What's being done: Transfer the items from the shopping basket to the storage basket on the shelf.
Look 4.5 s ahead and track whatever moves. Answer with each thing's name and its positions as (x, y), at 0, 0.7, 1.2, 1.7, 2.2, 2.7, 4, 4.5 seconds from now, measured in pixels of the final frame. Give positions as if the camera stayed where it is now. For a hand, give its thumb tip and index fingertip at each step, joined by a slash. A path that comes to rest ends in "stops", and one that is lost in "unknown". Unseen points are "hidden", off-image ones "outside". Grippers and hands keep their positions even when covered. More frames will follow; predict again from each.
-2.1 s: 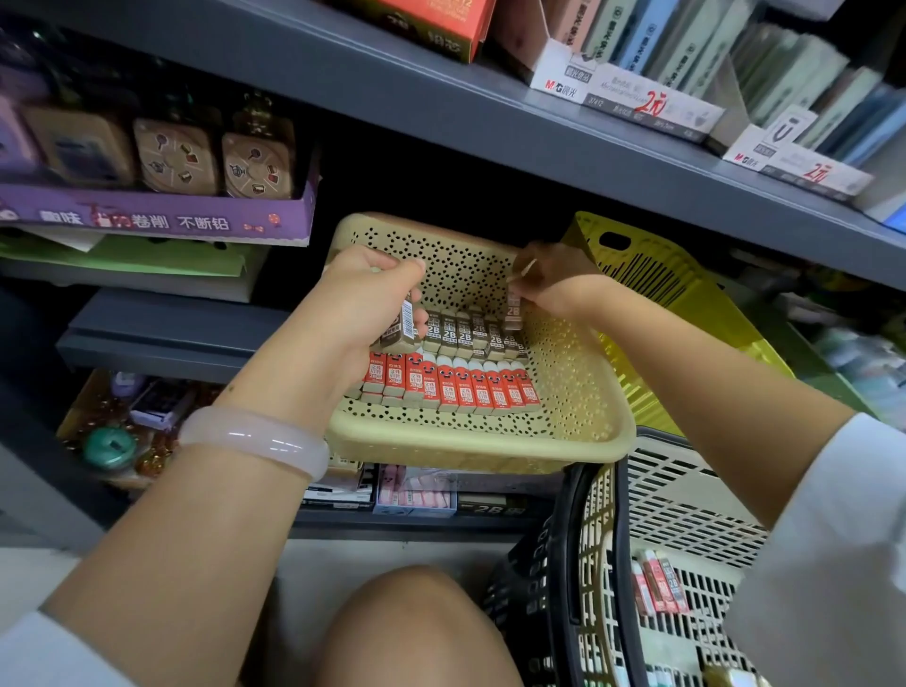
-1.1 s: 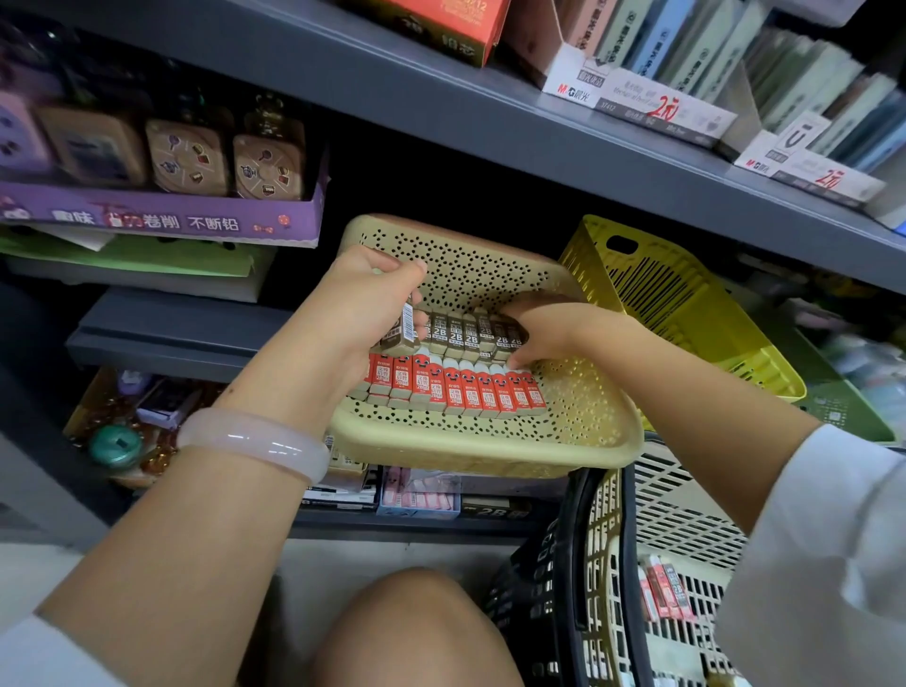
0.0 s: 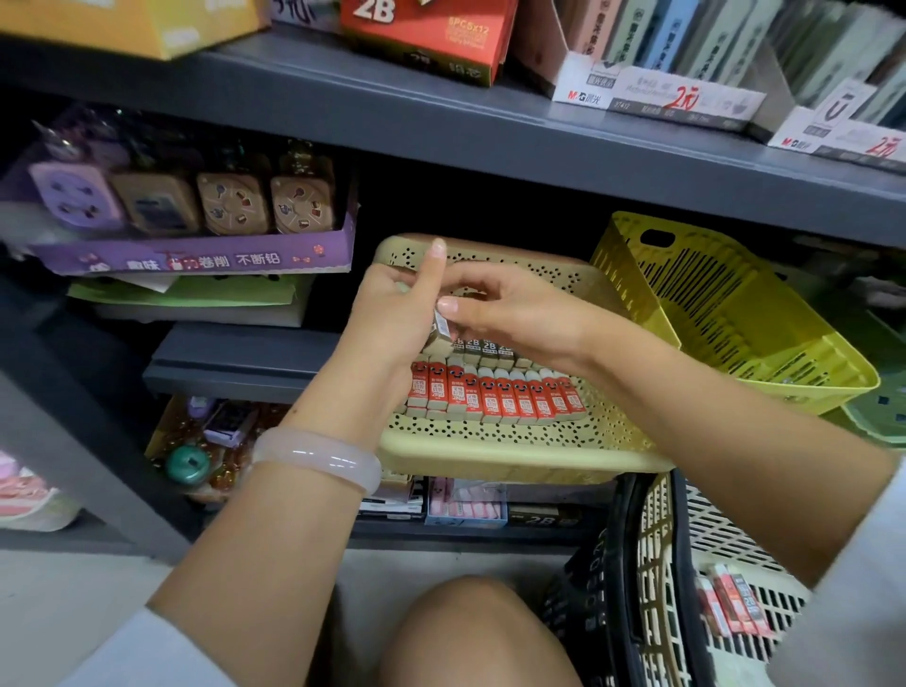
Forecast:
bunch of brown 2B erasers: (439, 333) (370, 298) (387, 301) (368, 303) (413, 294) (443, 325) hidden hidden
left hand: (439, 231)/(430, 274) (370, 247)/(364, 248) (380, 236)/(375, 235) (358, 247)/(359, 247) (393, 235)/(377, 223) (380, 243)/(394, 230) (664, 390)/(719, 397) (797, 587)/(798, 600)
right hand: (432, 309)/(414, 297) (393, 287)/(410, 301) (379, 261)/(377, 250) (426, 303)/(425, 303) (399, 276)/(393, 246) (440, 304)/(438, 295) (761, 431)/(727, 422) (764, 600)/(757, 576)

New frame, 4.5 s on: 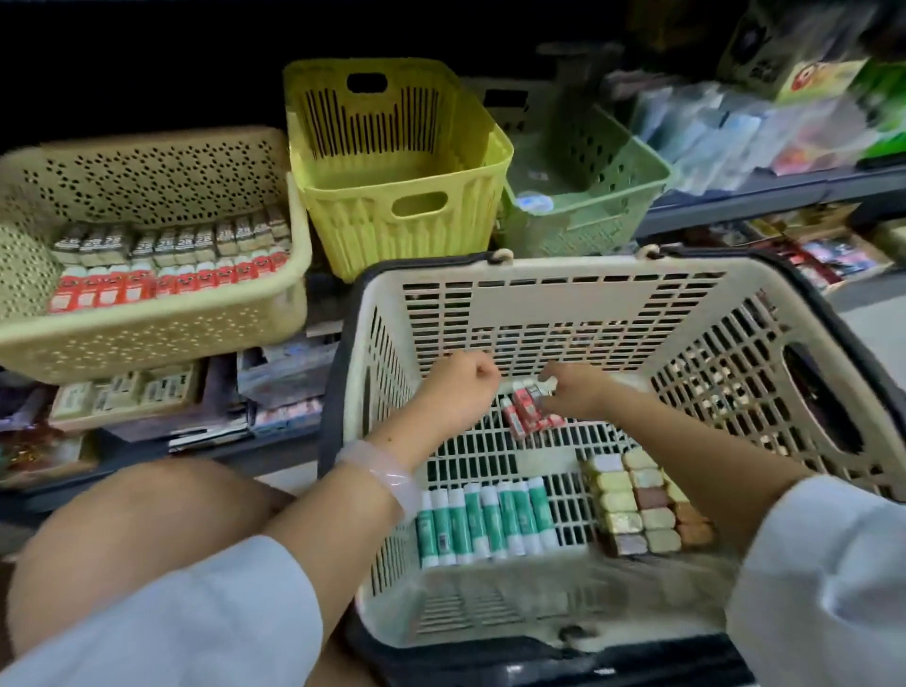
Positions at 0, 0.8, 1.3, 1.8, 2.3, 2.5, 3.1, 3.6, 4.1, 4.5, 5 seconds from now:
bunch of red and white erasers: (529, 408) (500, 319) (228, 248) outside outside outside outside (7, 193) outside (29, 200) (29, 203)
brown 2B eraser: hidden hidden hidden (111, 186) (149, 230) hidden hidden hidden hidden hidden hidden
red and white eraser: hidden hidden hidden hidden hidden hidden (62, 266) outside stops
left hand: (499, 369)/(509, 379) (490, 315)/(514, 332) (214, 215)/(230, 209) outside outside outside outside outside outside outside (21, 169)/(25, 187)
right hand: (531, 395)/(538, 379) (478, 319)/(486, 310) (213, 224)/(208, 175) (113, 156)/(94, 145) (136, 200)/(141, 203) outside (142, 250)/(144, 251) outside (172, 241)/(182, 247) (134, 200)/(151, 214) (129, 177)/(130, 190)

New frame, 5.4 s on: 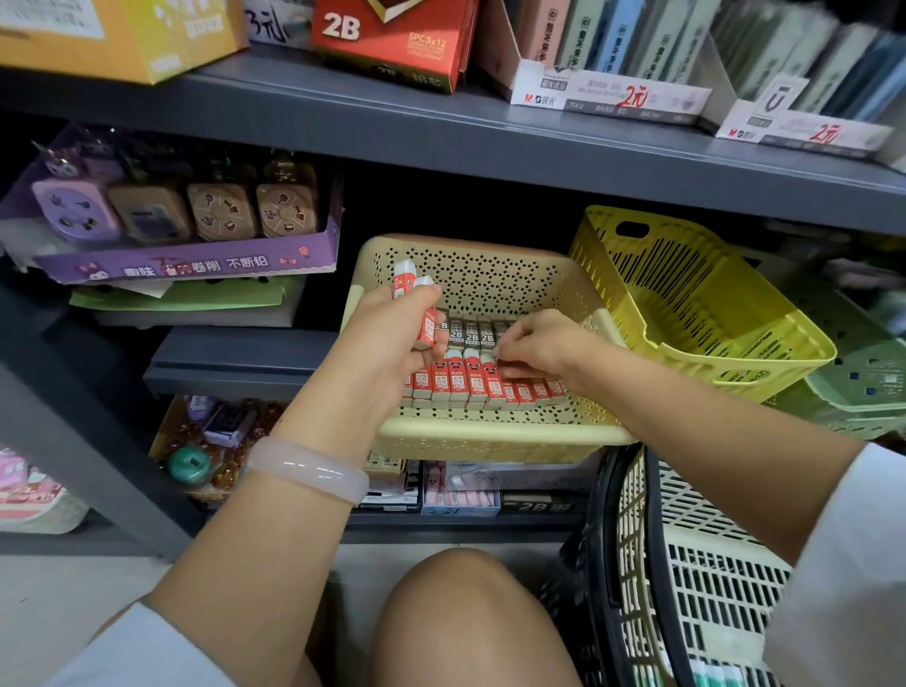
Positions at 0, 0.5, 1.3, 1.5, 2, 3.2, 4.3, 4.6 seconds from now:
bunch of red and white erasers: (415, 297) (417, 303) (422, 292) (437, 297) (449, 309) hidden hidden hidden
red and white eraser: hidden hidden (487, 311) (516, 371) (513, 377) hidden hidden hidden
left hand: (439, 284)/(438, 292) (437, 292)/(436, 298) (442, 299)/(440, 307) (445, 296)/(451, 302) (451, 320)/(454, 305) (537, 328)/(571, 318) (751, 540)/(748, 547) (750, 543)/(749, 548)
right hand: (492, 355)/(493, 357) (480, 401)/(479, 362) (486, 285)/(488, 299) (497, 349)/(520, 354) (507, 347)/(504, 360) (554, 338)/(543, 344) outside/(690, 639) outside/(699, 642)

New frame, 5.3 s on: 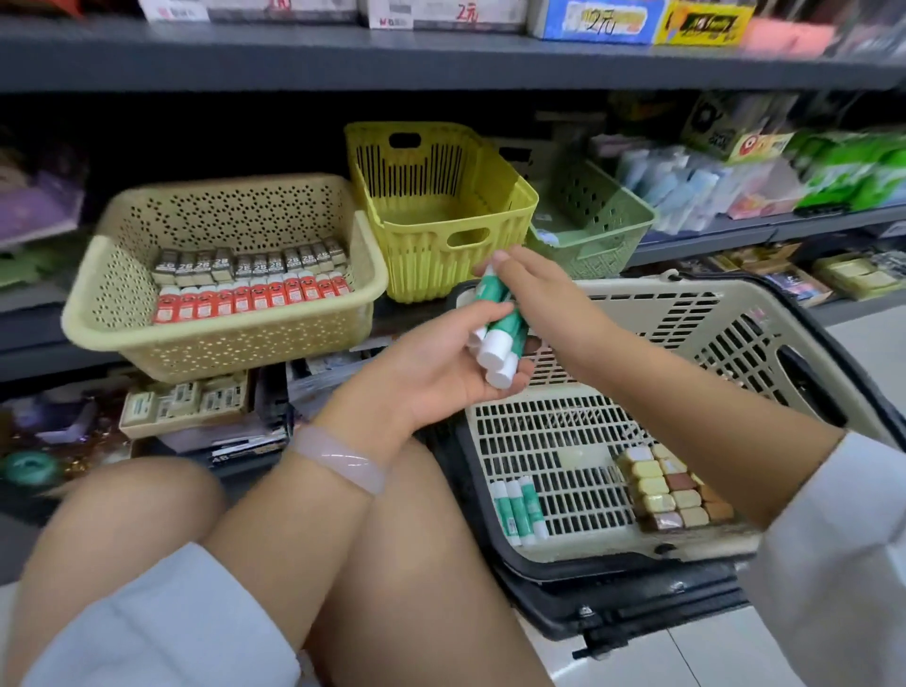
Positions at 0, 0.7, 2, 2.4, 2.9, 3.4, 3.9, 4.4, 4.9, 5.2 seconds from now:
yellow slotted storage basket: (436, 210) (436, 210) (457, 224) stops
green and white glue stick: (491, 290) (382, 194) (523, 235) (514, 183) (405, 218) (404, 227) stops
green and white glue stick: (500, 340) (410, 247) (382, 207) (367, 186) (349, 203) (359, 195) (375, 187) (401, 176) (422, 228) (419, 224)
green and white glue stick: hidden hidden hidden hidden hidden hidden (358, 201) (359, 188) (331, 194) (330, 192)
green and white glue stick: hidden hidden (356, 170) (336, 157) (319, 174) (327, 166) (336, 163) (335, 162) (304, 168) (302, 170)
left hand: (519, 310)/(532, 318) (418, 219)/(432, 211) (386, 184)/(387, 172) (368, 159)/(369, 155) (346, 180)/(353, 179) (356, 175)/(357, 164) (364, 171)/(367, 157) (359, 172)/(367, 160) (329, 175)/(327, 159) (327, 174)/(329, 164)
right hand: (493, 255)/(470, 275) (388, 173)/(372, 167) (497, 240)/(493, 232) (482, 150)/(476, 160) (392, 201)/(402, 202) (364, 140)/(364, 154) (380, 162)/(358, 153) (415, 181)/(400, 157) (420, 218)/(418, 204) (414, 213)/(407, 184)

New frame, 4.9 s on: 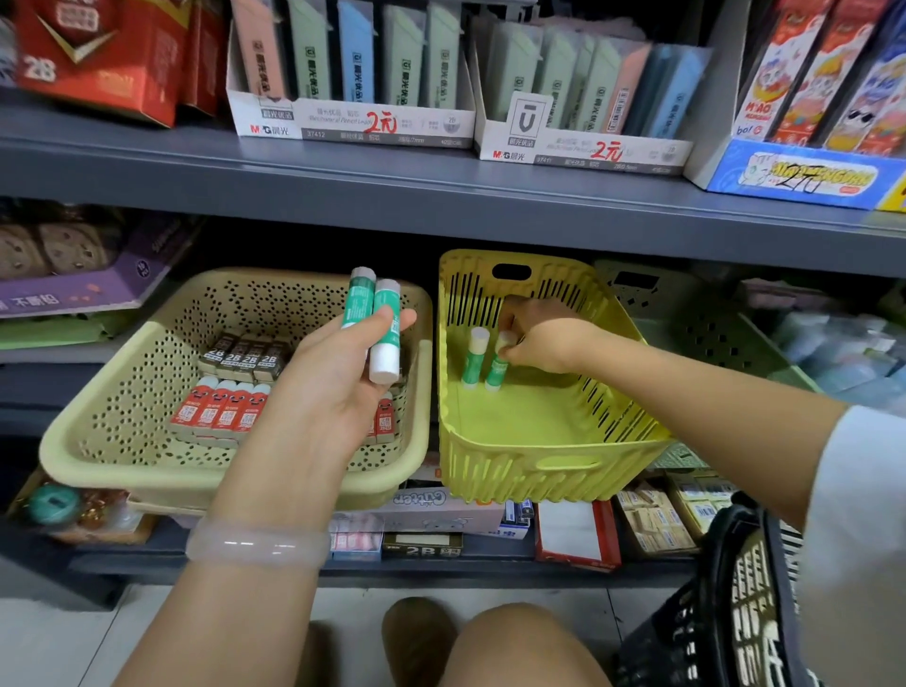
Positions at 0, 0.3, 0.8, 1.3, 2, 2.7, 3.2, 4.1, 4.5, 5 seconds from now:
green and white glue stick: (385, 331) (386, 328) (415, 308) (516, 363) stops
green and white glue stick: (360, 300) (359, 299) (367, 296) (379, 315) (398, 312) (536, 368) stops
left hand: (389, 309)/(391, 293) (389, 306)/(394, 296) (403, 292)/(415, 283) (379, 300)/(395, 306) (404, 295)/(378, 278) (414, 317)/(426, 301) (443, 317)/(478, 305) outside outside outside
right hand: (499, 350)/(501, 332) (492, 346)/(493, 309) (426, 326)/(436, 316) (509, 350)/(529, 349) (449, 315)/(445, 321) (530, 350)/(552, 361) (574, 345)/(575, 337) outside outside outside

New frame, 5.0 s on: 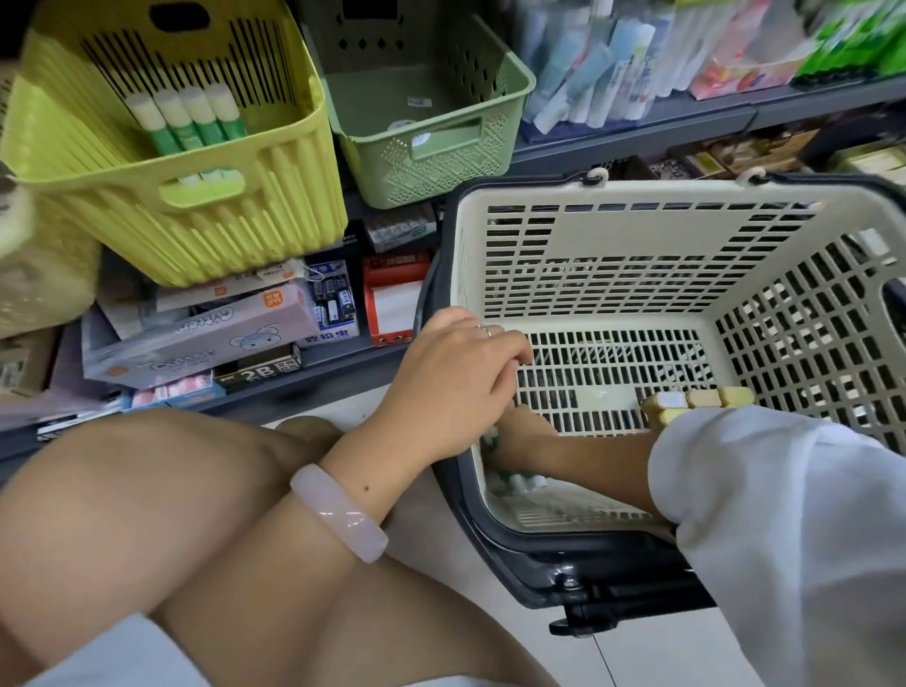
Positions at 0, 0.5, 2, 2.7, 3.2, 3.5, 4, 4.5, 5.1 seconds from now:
green and white glue stick: hidden hidden outside (237, 106) (237, 120) stops
green and white glue stick: hidden hidden (47, 67) outside outside outside (242, 101) (266, 123) (144, 88)
green and white glue stick: hidden hidden (41, 84) outside outside outside outside outside outside
left hand: (518, 345)/(531, 348) (517, 342)/(537, 340) (21, 21)/outside outside outside outside outside outside outside
right hand: (494, 457)/(498, 435) (501, 410)/(510, 400) outside (223, 61)/(252, 66) (182, 59)/(183, 27) outside (220, 50)/(240, 48) (256, 86)/(260, 69) outside

